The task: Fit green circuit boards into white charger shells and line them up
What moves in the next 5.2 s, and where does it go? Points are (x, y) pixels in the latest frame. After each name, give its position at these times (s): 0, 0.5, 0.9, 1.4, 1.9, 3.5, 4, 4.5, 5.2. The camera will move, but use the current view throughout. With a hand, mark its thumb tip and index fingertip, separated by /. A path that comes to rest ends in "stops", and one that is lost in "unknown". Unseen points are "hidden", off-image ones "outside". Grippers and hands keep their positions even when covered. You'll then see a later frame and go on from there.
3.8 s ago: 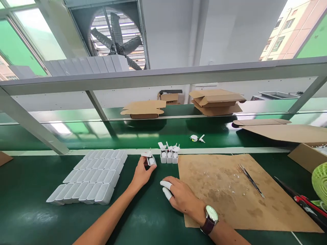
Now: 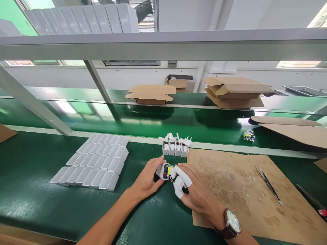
white charger shell: (163, 171) (163, 172) (164, 172) (165, 172) (165, 172) (160, 173) (157, 176) (162, 175) (165, 175)
green circuit board with plug: (248, 136) (248, 136) (248, 136) (248, 136) (248, 136) (215, 165) (214, 174) stops
left hand: (162, 175)/(163, 157) (163, 175)/(164, 158) (164, 175)/(165, 158) (165, 176)/(166, 158) (166, 176)/(166, 158) (164, 176)/(164, 155) (165, 176)/(154, 150) (170, 184)/(153, 151) (163, 174)/(157, 152)
right hand: (182, 183)/(173, 165) (183, 182)/(173, 166) (181, 183)/(174, 165) (182, 182)/(174, 166) (183, 182)/(174, 164) (214, 166)/(212, 154) (171, 178)/(161, 170) (173, 181)/(163, 174) (172, 179)/(164, 172)

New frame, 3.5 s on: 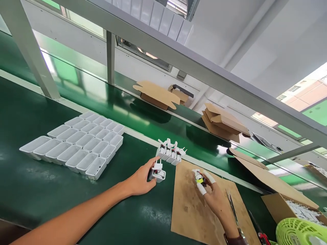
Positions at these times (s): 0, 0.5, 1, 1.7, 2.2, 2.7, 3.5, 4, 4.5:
white charger with loose plug cap: (160, 152) (160, 152) (160, 152) (160, 152) (160, 152) (160, 152) (160, 152) (164, 153) (170, 149)
row of white chargers: (172, 156) (172, 156) (172, 156) (172, 156) (172, 156) (172, 156) (172, 156) (175, 157) (179, 153)
white charger shell: (158, 175) (173, 187) (184, 174) (188, 175) (192, 176) (207, 189) (167, 156) (177, 159) (176, 149)
green circuit board with plug: (200, 180) (196, 187) stops
left hand: (154, 178)/(160, 157) (156, 178)/(153, 150) (162, 188)/(155, 151) (156, 176)/(159, 153) (156, 175)/(158, 153) (162, 184)/(164, 163) (152, 153)/(146, 138) (155, 156)/(154, 144) (159, 146)/(159, 140)
right hand: (200, 180)/(200, 169) (162, 182)/(156, 171) (163, 185)/(157, 176) (162, 183)/(157, 174) (162, 185)/(159, 174) (169, 176)/(160, 175) (176, 168)/(180, 158) (173, 163)/(176, 150) unknown

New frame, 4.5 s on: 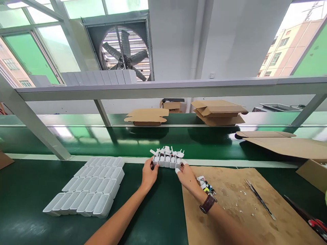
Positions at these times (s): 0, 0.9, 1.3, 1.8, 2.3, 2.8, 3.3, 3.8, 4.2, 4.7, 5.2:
white charger with loose plug cap: (161, 161) (130, 148) stops
row of white chargers: (172, 161) (138, 147) stops
white charger shell: (156, 161) (127, 148) stops
green circuit board with plug: (207, 189) (207, 189) (207, 189) (189, 184) (168, 193) (167, 192) (162, 189) (162, 189) (162, 190) (162, 191) hidden
white charger shell: hidden hidden hidden (128, 173) (152, 183) (153, 187) (156, 188) (157, 190) (158, 190) (159, 192) (160, 193)
left hand: (157, 162)/(156, 156) (156, 165)/(153, 154) (118, 172)/(115, 168) (129, 176)/(128, 180) (152, 186)/(150, 190) (158, 198)/(155, 176) (158, 194)/(157, 173) (158, 195)/(159, 175) (159, 195)/(159, 176) (162, 199)/(162, 178) (157, 186)/(160, 176)

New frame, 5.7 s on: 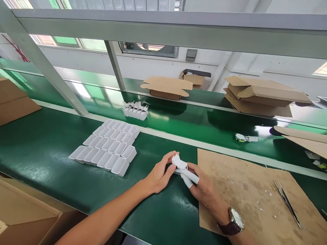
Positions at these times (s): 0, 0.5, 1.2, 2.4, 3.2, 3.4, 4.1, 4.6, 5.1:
white charger shell: (178, 168) (182, 170) (177, 167) (181, 168) (194, 151) stops
green circuit board with plug: (241, 138) (241, 138) (241, 138) (241, 138) (241, 138) (195, 125) (223, 161) stops
green circuit board with plug: (319, 163) (319, 163) (319, 163) (319, 163) (319, 163) (319, 163) (279, 149) (286, 156) hidden
left hand: (174, 165)/(176, 152) (175, 169)/(177, 151) (174, 161)/(174, 158) (183, 176)/(181, 157) (178, 175)/(182, 173) (178, 176)/(183, 171) (179, 174)/(183, 169) (188, 161)/(187, 143) (183, 153)/(185, 143)
right hand: (188, 175)/(182, 163) (189, 175)/(180, 168) (184, 174)/(177, 167) (188, 165)/(183, 160) (203, 136)/(201, 126) (191, 128)/(194, 126) (236, 152)/(237, 145) (245, 148)/(246, 143) (192, 191)/(182, 175)

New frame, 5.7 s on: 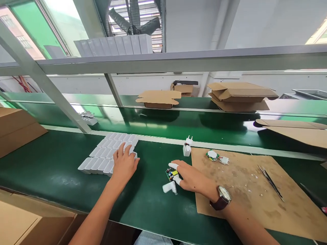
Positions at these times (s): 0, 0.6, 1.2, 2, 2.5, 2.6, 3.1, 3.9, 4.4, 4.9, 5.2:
green circuit board with plug: (172, 174) (182, 166) (173, 140) (175, 144) (175, 142) (175, 142) (176, 143) (180, 147) (175, 145) hidden hidden
white charger shell: (134, 157) (162, 162) (166, 165) (167, 166) (167, 167) (167, 167) (167, 167) (167, 167) (172, 168) (174, 169) (173, 166)
left hand: (137, 156)/(137, 158) (168, 166)/(164, 152) (168, 169)/(169, 152) (167, 169)/(170, 153) (169, 170)/(170, 153) (169, 170)/(170, 153) (169, 170)/(170, 153) (170, 171)/(171, 154) (171, 173)/(174, 159) (169, 165)/(169, 152) (172, 170)/(166, 150)
right hand: (179, 176)/(170, 171) (181, 179)/(176, 172) (182, 172)/(177, 159) (185, 176)/(175, 161) (183, 174)/(176, 158) (182, 173)/(176, 157) (183, 173)/(176, 158) (182, 174)/(175, 159) (176, 172)/(176, 158) (176, 173)/(170, 163) (179, 170)/(172, 162)

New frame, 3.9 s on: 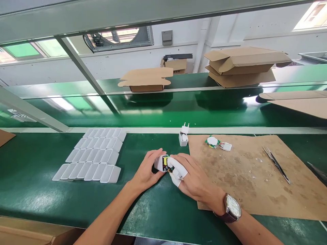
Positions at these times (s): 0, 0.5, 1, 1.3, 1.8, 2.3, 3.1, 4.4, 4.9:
white charger shell: (160, 163) (166, 165) (169, 165) (168, 162) (169, 164) (168, 165) (169, 165) (176, 139) (176, 139)
left hand: (165, 167)/(163, 149) (166, 169)/(168, 155) (162, 163)/(161, 146) (166, 168)/(158, 144) (169, 173)/(153, 144) (164, 166)/(158, 147) (171, 172)/(159, 150) (171, 154)/(168, 138) (112, 171)/(107, 174)
right hand: (178, 172)/(167, 157) (171, 171)/(169, 155) (172, 170)/(163, 160) (174, 167)/(165, 159) (176, 169)/(165, 164) (172, 168)/(164, 160) (172, 158)/(166, 160) (187, 148)/(186, 137) (195, 143)/(195, 134)

